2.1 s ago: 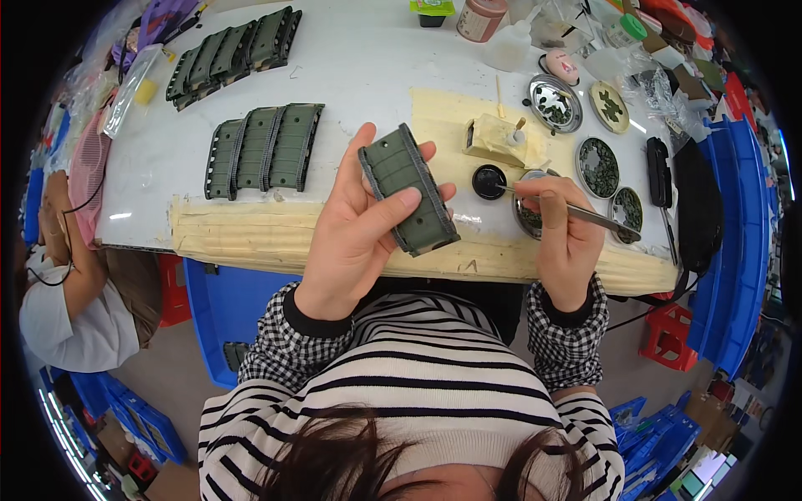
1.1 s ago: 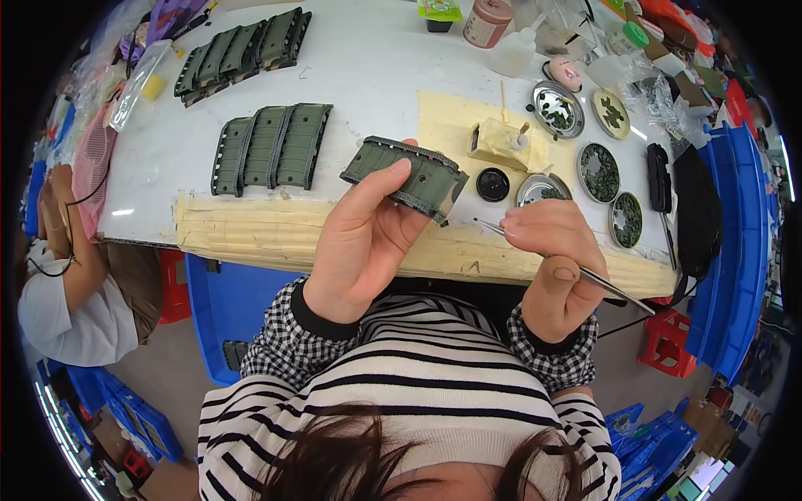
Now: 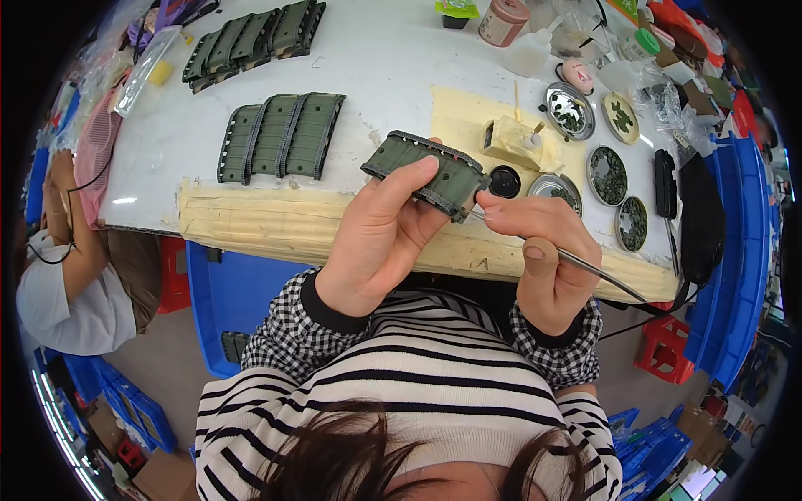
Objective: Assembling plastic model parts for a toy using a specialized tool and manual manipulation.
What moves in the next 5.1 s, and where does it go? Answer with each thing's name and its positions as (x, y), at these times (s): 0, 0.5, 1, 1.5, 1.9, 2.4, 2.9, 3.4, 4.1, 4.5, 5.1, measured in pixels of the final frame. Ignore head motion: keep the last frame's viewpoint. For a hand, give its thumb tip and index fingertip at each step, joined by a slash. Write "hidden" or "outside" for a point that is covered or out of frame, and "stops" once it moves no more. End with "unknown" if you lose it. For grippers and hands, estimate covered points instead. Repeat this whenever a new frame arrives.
green camouflage toy tank chassis: (425, 175) (425, 174) (424, 176) (432, 178) (436, 179) (435, 175) (430, 139) (449, 126) (511, 261) (475, 256) (465, 243)
metal tweezers: (561, 253) (563, 244) (561, 245) (556, 285) (550, 308) (574, 295) (609, 282) (606, 274) (596, 273) (651, 262) (611, 164)
left hand: (420, 160)/(439, 147) (422, 160)/(439, 145) (425, 163)/(441, 148) (426, 168)/(444, 143) (427, 167)/(447, 141) (419, 161)/(446, 135) (345, 112)/(448, 109) (369, 100)/(458, 126) (398, 226)/(487, 191) (465, 281)/(497, 228) unknown
right hand: (510, 233)/(495, 214) (514, 229)/(494, 216) (505, 231)/(492, 212) (488, 274)/(491, 234) (480, 299)/(489, 245) (539, 318)/(526, 242) (636, 312)/(565, 241) (631, 302)/(577, 235) (495, 302)/(583, 264) (654, 242)/(639, 200) (601, 159)/(605, 154)

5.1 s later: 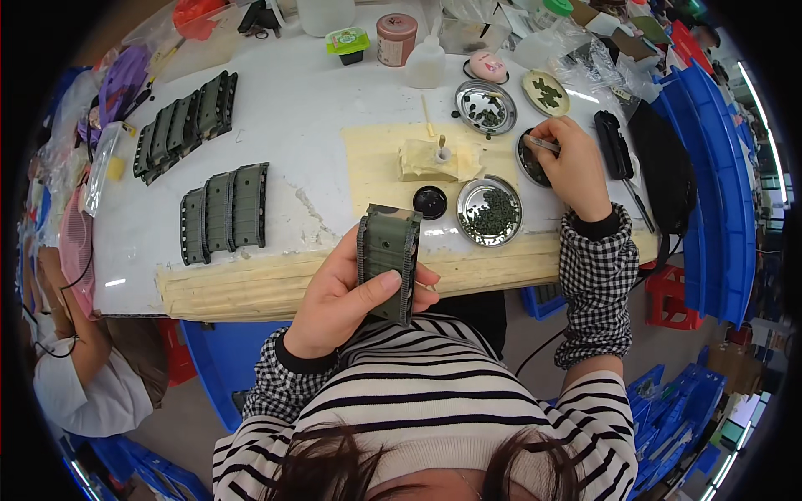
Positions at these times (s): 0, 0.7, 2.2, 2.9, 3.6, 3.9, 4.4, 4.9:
green camouflage toy tank chassis: (396, 275) (386, 263) (400, 258) stops
metal tweezers: (548, 145) (549, 147) (477, 300) (592, 248) (590, 194) (599, 200) (464, 302) (482, 305)
right hand: (536, 144)/(539, 137) (538, 150)/(550, 144) (450, 246)/(437, 214) (553, 204)/(556, 192) (577, 196)/(582, 190) (584, 197)/(588, 191) (422, 268)/(426, 253) (438, 251)/(440, 234)

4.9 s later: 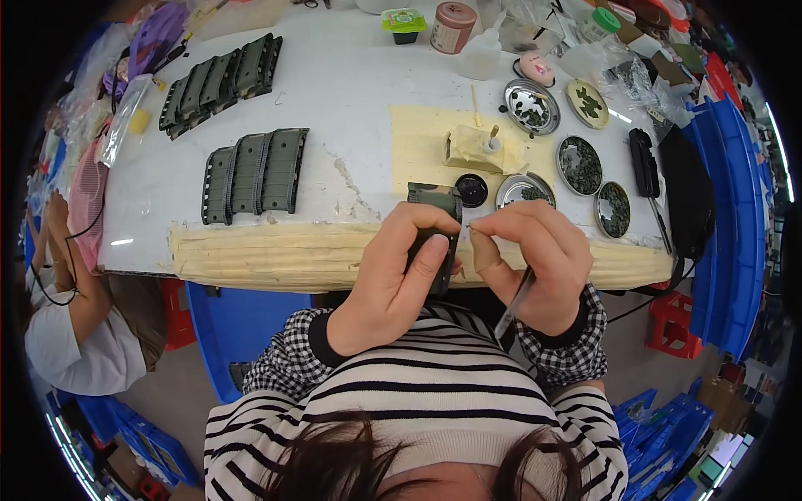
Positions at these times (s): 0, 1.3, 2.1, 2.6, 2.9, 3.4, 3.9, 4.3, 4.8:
green camouflage toy tank chassis: (435, 235) (441, 228) (422, 245) (424, 253) (425, 253) (413, 221) (434, 226) (436, 229) (417, 225)
metal tweezers: (519, 296) (548, 259) (600, 234) (571, 219) (569, 220) (540, 183) (555, 227) (550, 229) (558, 175)
thin glue applicator stick: (494, 132) (494, 132) (523, 165) (503, 182) (501, 183) (504, 141) (479, 181) (477, 181) (507, 137)
left hand: (435, 241)/(450, 215) (438, 250)/(429, 173) (408, 203)/(454, 184) (405, 207)/(463, 192) (406, 207)/(464, 195) (420, 213)/(421, 165) (424, 237)/(455, 179) (419, 238)/(454, 179) (425, 216)/(427, 162)
right hand: (480, 237)/(487, 219) (492, 213)/(499, 184) (535, 169)/(544, 153) (520, 179)/(508, 167) (516, 180)/(506, 167) (514, 145)/(519, 138) (495, 186)/(494, 181) (488, 188)/(489, 183) (523, 134)/(532, 128)

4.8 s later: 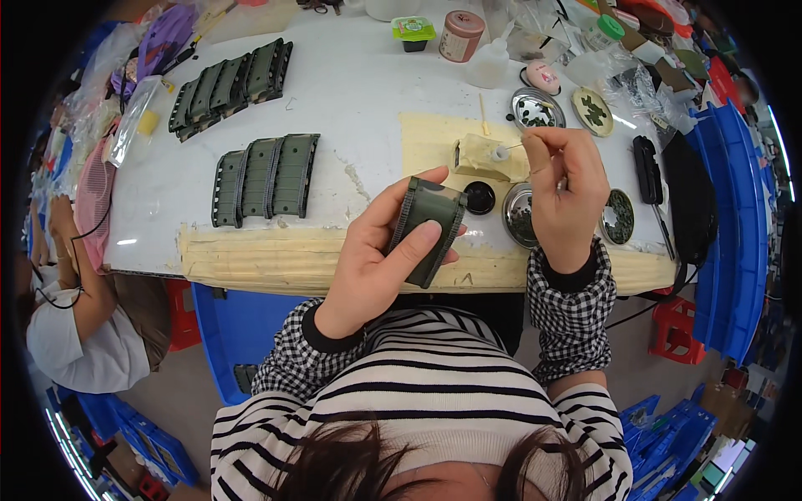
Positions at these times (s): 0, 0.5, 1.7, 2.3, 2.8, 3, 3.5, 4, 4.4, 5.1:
green camouflage toy tank chassis: (426, 232) (429, 234) (437, 250) (449, 263) (447, 262) (448, 260) (440, 260) (437, 262) (427, 256) (427, 266)
metal tweezers: (563, 184) (533, 277) (589, 276) (559, 246) (551, 248) (555, 245) (589, 232) (594, 228) (551, 192) (553, 217)
thin glue applicator stick: (514, 147) (514, 150) (514, 150) (514, 150) (514, 150) (514, 150) (514, 150) (514, 150) (515, 146) (492, 193)
left hand: (435, 223)/(437, 170) (439, 243)/(431, 183) (444, 260)/(439, 191) (456, 277)/(466, 224) (455, 274)/(466, 224) (456, 273)/(467, 220) (400, 230)/(453, 217) (396, 232)/(450, 218) (380, 201)/(460, 208) (399, 204)/(476, 211)
right hand: (530, 144)/(538, 138) (475, 228)/(483, 205) (630, 304)/(550, 234) (498, 249)/(484, 228) (489, 249)/(477, 229) (495, 245)/(482, 225) (587, 233)/(546, 209) (587, 226)/(555, 208) (525, 156)/(532, 140) (506, 190)/(503, 181)

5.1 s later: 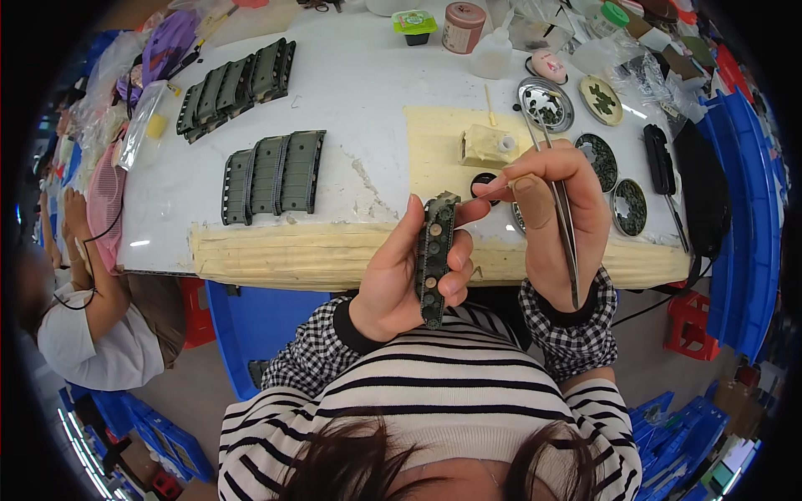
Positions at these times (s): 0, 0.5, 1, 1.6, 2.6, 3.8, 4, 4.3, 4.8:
green camouflage toy tank chassis: (435, 259) (433, 255) (365, 185) (327, 177) stops
metal tweezers: (560, 207) (579, 198) (560, 184) (611, 247) (585, 227) (540, 296) (566, 255) (457, 419) (476, 474)
green camouflage toy tank chassis: (268, 70) (268, 70) (268, 70) (268, 70) (275, 73) (451, 231) (454, 237) (452, 231) (435, 233)
thin glue applicator stick: (496, 183) (498, 183) (506, 131) stops
left hand: (405, 198)/(483, 203) (401, 200)/(474, 204) (383, 194)/(345, 154) (257, 103)/(233, 103) (270, 59)/(272, 64) (448, 208)/(461, 227) (442, 203)/(462, 224) (434, 198)/(458, 219) (414, 201)/(438, 222)
right hand: (511, 180)/(507, 170) (537, 163)/(531, 156) (531, 146)/(539, 118) (582, 224)/(588, 176) (556, 223)/(557, 206) (488, 279)/(487, 236) (522, 247)/(507, 224) outside/(341, 475) outside

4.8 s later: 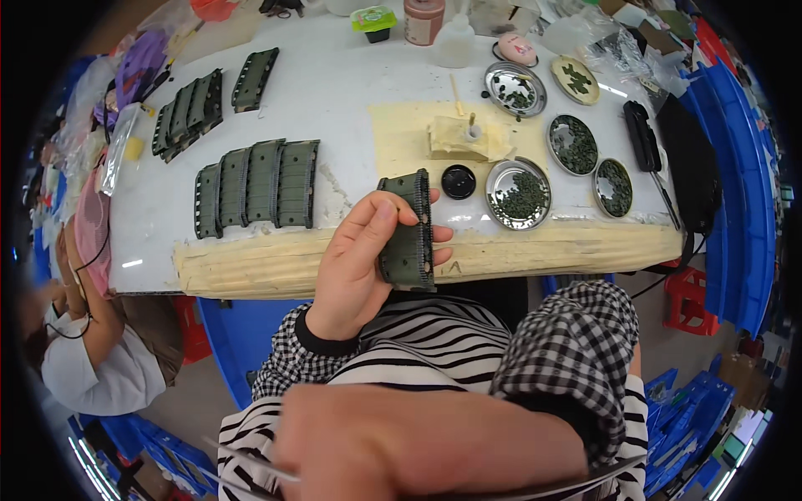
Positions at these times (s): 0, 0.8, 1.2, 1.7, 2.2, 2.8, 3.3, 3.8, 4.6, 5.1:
metal tweezers: (426, 493) (532, 235) (522, 232) (562, 204) (532, 198) (528, 245) (523, 242) (523, 248) (526, 256) (520, 260)
green camouflage toy tank chassis: (406, 232) (418, 240) (416, 238) (403, 230) (373, 217) stops
left hand: (381, 201)/(408, 220) (404, 210)/(434, 227) (402, 208)/(431, 225) (403, 218)/(377, 150) (374, 212)/(380, 170) (373, 202)/(380, 170) (376, 202)/(377, 173) stops
right hand: outside (473, 234)/(456, 211) (464, 234)/(444, 212) (521, 185)/(497, 182) (486, 182)/(480, 180) (486, 230)/(465, 214) (471, 231)/(453, 215) (465, 235)/(448, 218) (472, 243)/(455, 226) (462, 246)/(450, 225)

